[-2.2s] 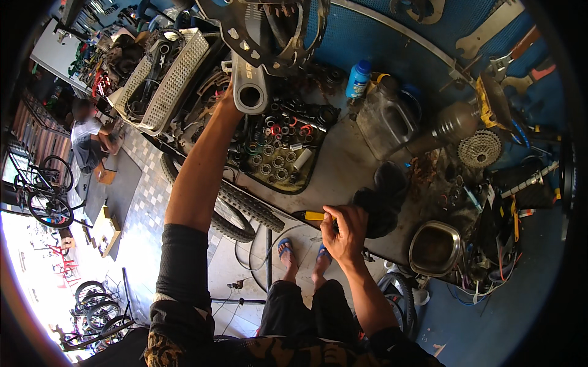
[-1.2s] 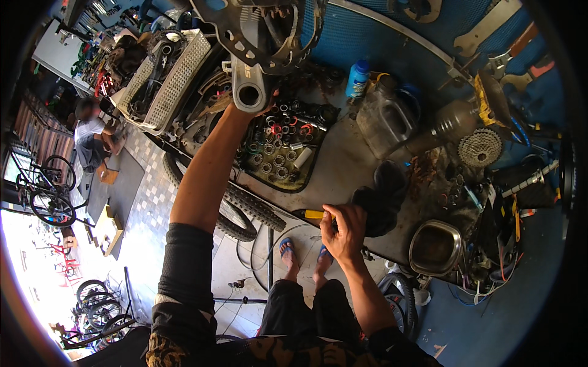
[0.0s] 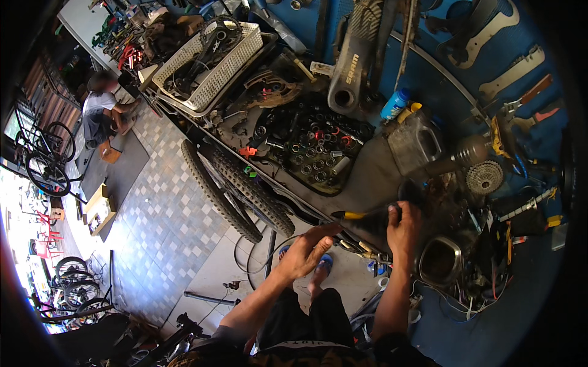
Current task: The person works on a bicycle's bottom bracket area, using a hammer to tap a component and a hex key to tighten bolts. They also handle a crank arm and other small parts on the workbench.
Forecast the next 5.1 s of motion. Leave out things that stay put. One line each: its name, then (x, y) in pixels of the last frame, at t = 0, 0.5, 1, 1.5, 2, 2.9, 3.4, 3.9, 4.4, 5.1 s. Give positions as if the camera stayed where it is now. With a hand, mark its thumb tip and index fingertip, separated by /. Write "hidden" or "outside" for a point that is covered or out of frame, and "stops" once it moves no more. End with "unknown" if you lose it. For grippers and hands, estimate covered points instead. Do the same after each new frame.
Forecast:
dark cloth rag: (402, 207) (406, 218) (391, 196) (388, 213) (379, 222) (387, 217) (386, 218) (380, 230) (373, 228) (394, 240)
left hand: (333, 240)/(338, 227) (404, 249)/(402, 207) (380, 194)/(378, 190) (372, 203)/(393, 213) (389, 251)/(388, 224) (355, 263)/(357, 247) (330, 260)/(331, 250) (327, 263)/(329, 254) (317, 177)/(320, 169) (310, 90)/(311, 86)
right hand: (392, 209)/(397, 204) (438, 214)/(421, 219) (399, 219)/(417, 192) (368, 243)/(393, 207) (398, 210)/(387, 215) (384, 224)/(391, 216) (383, 229)/(397, 214) (389, 230)/(392, 227) (356, 227)/(374, 216) (347, 220)/(358, 214)

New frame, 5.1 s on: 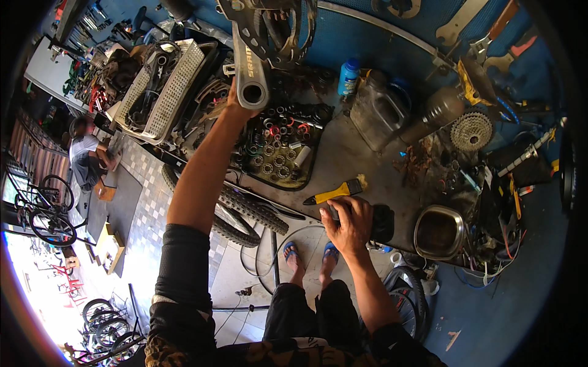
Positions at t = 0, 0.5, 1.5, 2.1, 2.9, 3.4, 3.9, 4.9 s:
rusty curved metal plates: (212, 97) (212, 97) (212, 97) (212, 97) (218, 78) (185, 67) (198, 79) (200, 92)
left hand: (262, 87)/(263, 82) (251, 99)/(248, 74) (244, 171)/(237, 163) (217, 148)/(205, 137) (217, 95)/(217, 102) (187, 72)/(181, 72) (202, 94)/(197, 94) (237, 125)/(220, 118)
right hand: (322, 210)/(332, 202) (323, 211)/(331, 205) (326, 209)/(332, 205) (330, 207)/(335, 203) (333, 204)/(338, 201) (332, 204)/(337, 201) (330, 206)/(336, 203) (326, 207)/(334, 205)

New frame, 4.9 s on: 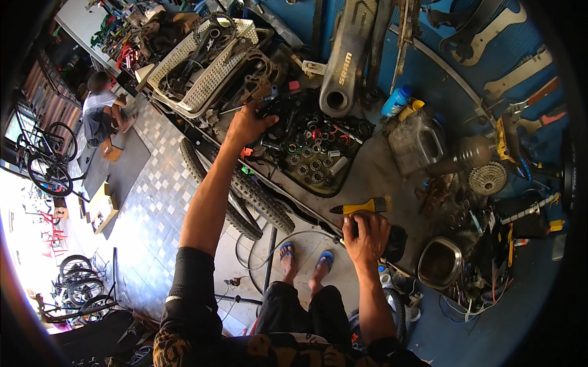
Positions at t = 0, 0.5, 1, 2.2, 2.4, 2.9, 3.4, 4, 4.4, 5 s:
large black-handled pliers: hidden (271, 113) (233, 72) (320, 191) (325, 190) (318, 187) stops
small dark pliers: hidden hidden hidden (285, 132) (285, 132) (275, 138) (241, 107) (252, 115) (249, 119) (249, 119)
left hand: (278, 119)/(259, 107) (268, 108)/(260, 98) (229, 79)/(219, 76) (302, 185)/(310, 172) (308, 183)/(314, 169) (280, 149)/(272, 134) (249, 137)/(242, 120) (262, 151)/(262, 133) (275, 150)/(286, 138) (295, 113)/(295, 109)

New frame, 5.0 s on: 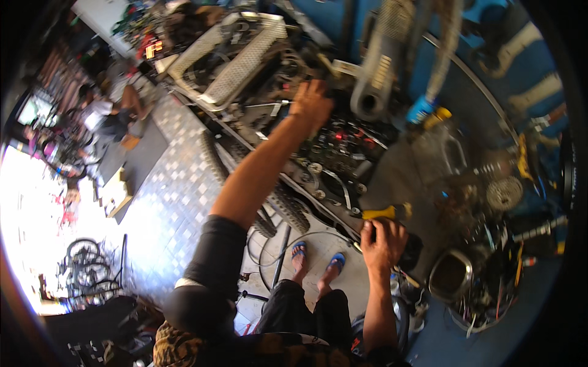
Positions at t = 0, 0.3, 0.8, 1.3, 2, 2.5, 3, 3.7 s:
small metal socket: hidden hidden (322, 108) (302, 127) hidden hidden hidden hidden
left hand: (320, 113)/(320, 108) (327, 105)/(327, 101) (322, 111)/(322, 104) (304, 128)/(305, 119) (318, 93)/(325, 85) (324, 121)/(327, 99) (325, 127)/(329, 114) (321, 126)/(325, 113)

